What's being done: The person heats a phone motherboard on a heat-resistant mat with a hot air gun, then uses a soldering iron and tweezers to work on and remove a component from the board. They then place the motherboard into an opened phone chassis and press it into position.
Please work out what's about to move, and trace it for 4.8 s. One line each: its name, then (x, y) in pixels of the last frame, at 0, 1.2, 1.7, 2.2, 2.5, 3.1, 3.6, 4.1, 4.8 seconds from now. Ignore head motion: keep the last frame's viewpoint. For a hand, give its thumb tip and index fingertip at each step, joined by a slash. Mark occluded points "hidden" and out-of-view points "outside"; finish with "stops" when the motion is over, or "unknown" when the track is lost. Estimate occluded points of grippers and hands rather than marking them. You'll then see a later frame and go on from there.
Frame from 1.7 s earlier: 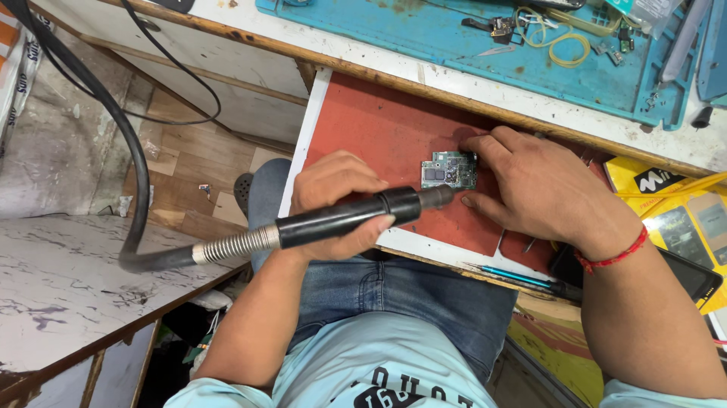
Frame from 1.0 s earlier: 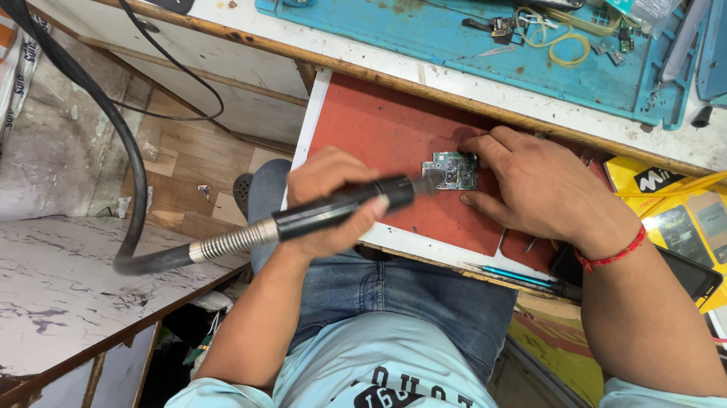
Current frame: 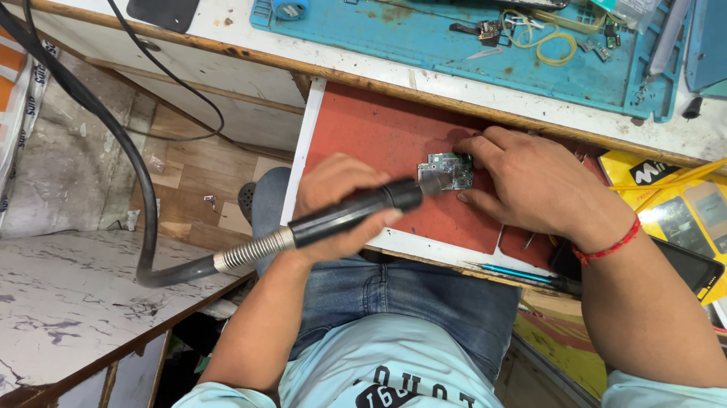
black hot air gun: (360, 211) (361, 216) (363, 220) (362, 215) (360, 216) (344, 203) (392, 237) (389, 167) outside
left hand: (397, 214)/(382, 185) (394, 221)/(381, 191) (396, 230)/(384, 193) (398, 223)/(388, 191) (389, 224)/(379, 190) (375, 199)/(363, 174) (425, 244)/(413, 208) (326, 185)/(335, 167) outside
right hand: (466, 198)/(460, 145) (463, 197)/(456, 146) (477, 195)/(469, 146) (476, 195)/(465, 146) (475, 196)/(465, 147) (475, 195)/(469, 151) (431, 254)/(437, 207) (443, 226)/(472, 201) (448, 229)/(463, 218)

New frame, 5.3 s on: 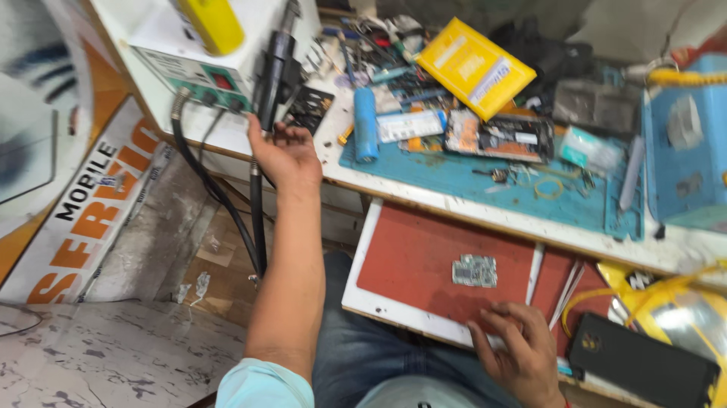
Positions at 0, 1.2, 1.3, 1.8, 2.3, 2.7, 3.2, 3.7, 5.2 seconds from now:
yellow soldering iron: (670, 77) hidden hidden (605, 353) (582, 368) (578, 367) (574, 368) stops
left hand: (234, 99)/(267, 110) (457, 292)/(450, 260) (458, 292)/(451, 260) (461, 290)/(455, 265) stops
right hand: (474, 324)/(486, 313) (710, 154)/outside (722, 196)/outside (655, 396)/(638, 363) (595, 378)/(611, 371) (589, 377)/(605, 371) (588, 384)/(603, 380) (585, 387)/(603, 381) (585, 394)/(603, 387)

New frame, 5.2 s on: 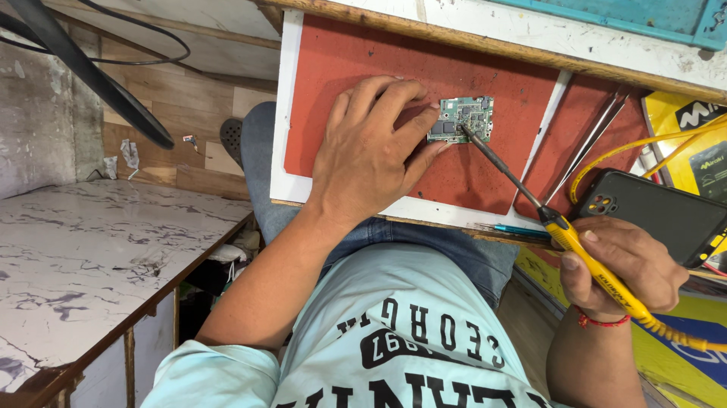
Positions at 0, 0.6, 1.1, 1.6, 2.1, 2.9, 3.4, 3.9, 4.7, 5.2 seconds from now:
right hand: (570, 247)/(591, 238) (579, 256)/(602, 242) (577, 256)/(602, 243) (577, 254)/(598, 238) (571, 243)/(586, 223) (553, 221)/(569, 214) (554, 223)/(570, 216) (561, 228)/(576, 220) stops

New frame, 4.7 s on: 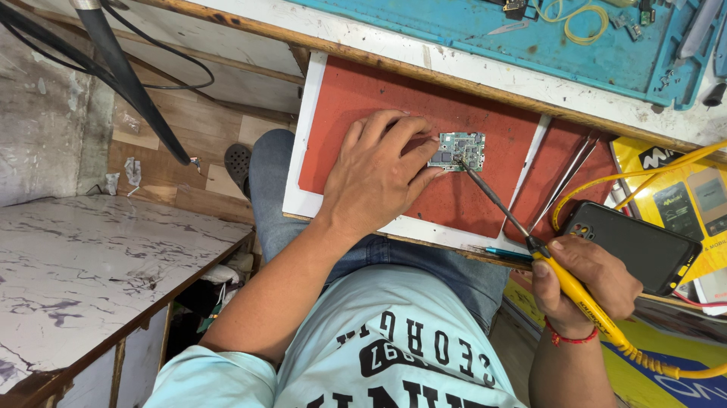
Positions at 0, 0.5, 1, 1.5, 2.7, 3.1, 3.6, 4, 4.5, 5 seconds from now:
yellow soldering iron: (549, 263) (548, 264) (545, 261) (543, 261) (569, 256) (568, 247) (556, 257) (549, 265) (545, 268) (544, 270)
metal tweezers: (567, 179) (567, 179) (567, 179) (567, 179) (562, 177) (537, 194) (368, 220) (382, 192) (407, 161) (404, 169)
left hand: (441, 175)/(433, 147) (441, 175)/(434, 146) (442, 175)/(433, 147) (441, 175)/(432, 147) (528, 239)/(519, 227) (487, 228)/(484, 226) (382, 212)/(366, 209) (384, 192)/(366, 184) (403, 165)/(403, 149) (405, 177)/(404, 163)
right hand: (546, 256)/(558, 250) (544, 258)/(558, 252) (538, 255)/(551, 249) (532, 255)/(548, 249) (566, 248)/(578, 237) (557, 237)/(573, 230) (547, 247)/(560, 236) (538, 259)/(553, 249) (537, 260)/(550, 251) (539, 266)/(550, 254)

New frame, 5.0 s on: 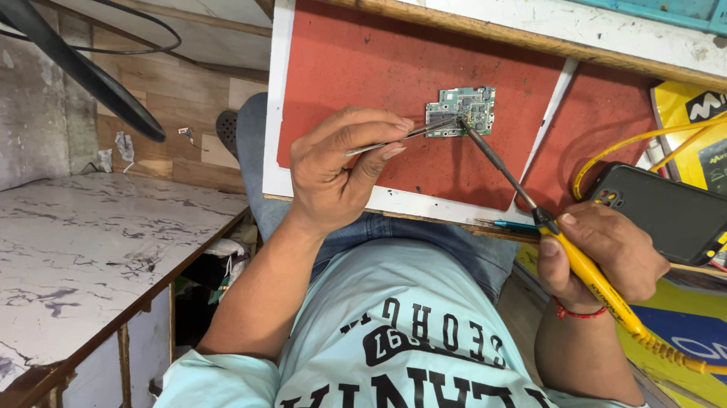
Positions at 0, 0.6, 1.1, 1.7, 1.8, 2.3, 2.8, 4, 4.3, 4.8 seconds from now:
yellow soldering iron: (561, 240) (558, 239) (563, 241) (564, 238) (564, 239) (565, 237) (557, 235) (505, 235) stops
metal tweezers: (400, 137) (392, 134) (397, 133) (396, 132) (398, 132) (399, 131) (395, 131) (342, 132) stops
left hand: (402, 145)/(399, 130) (393, 138)/(392, 123) (399, 140)/(399, 125) (398, 139)/(398, 124) (398, 138)/(398, 123) (398, 140)/(399, 122) (394, 136)/(394, 120) (338, 129)/(339, 119) stops
right hand: (555, 237)/(568, 222) (551, 233)/(566, 221) (556, 236)/(570, 224) (560, 231)/(574, 222) (561, 232)/(574, 221) (559, 231)/(574, 222) (550, 230)/(565, 220) (495, 233)/(509, 215) stops

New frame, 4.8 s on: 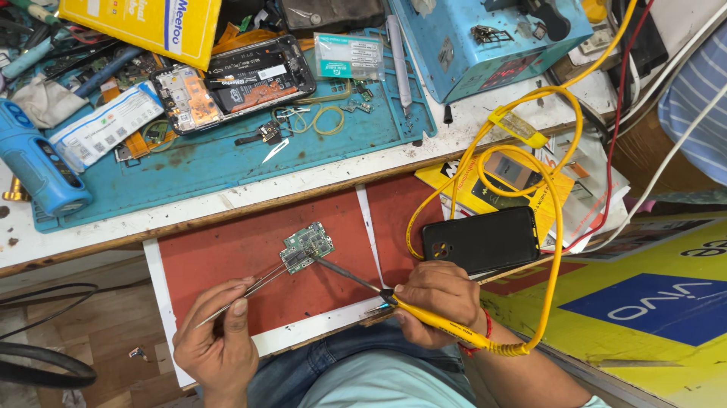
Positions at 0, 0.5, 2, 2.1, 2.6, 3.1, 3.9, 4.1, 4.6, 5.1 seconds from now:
yellow soldering iron: (407, 306) (419, 305) (441, 288) (439, 289) (445, 290) (435, 308) (441, 301) (441, 301) (446, 297) (449, 297)
metal tweezers: (245, 292) (251, 293) (275, 282) stops
left hand: (241, 295)/(240, 287) (250, 291)/(249, 284) (274, 283)/(270, 273) (273, 281)/(269, 272) (273, 282)/(266, 273) (273, 283)/(267, 273) stops
right hand: (400, 309)/(399, 292) (410, 300)/(411, 290) (428, 282)/(435, 272) (428, 282)/(435, 271) (433, 284)/(441, 272) (421, 302)/(430, 290) (429, 295)/(439, 284) (427, 295)/(438, 281) (433, 294)/(445, 281) (439, 294)/(449, 279)

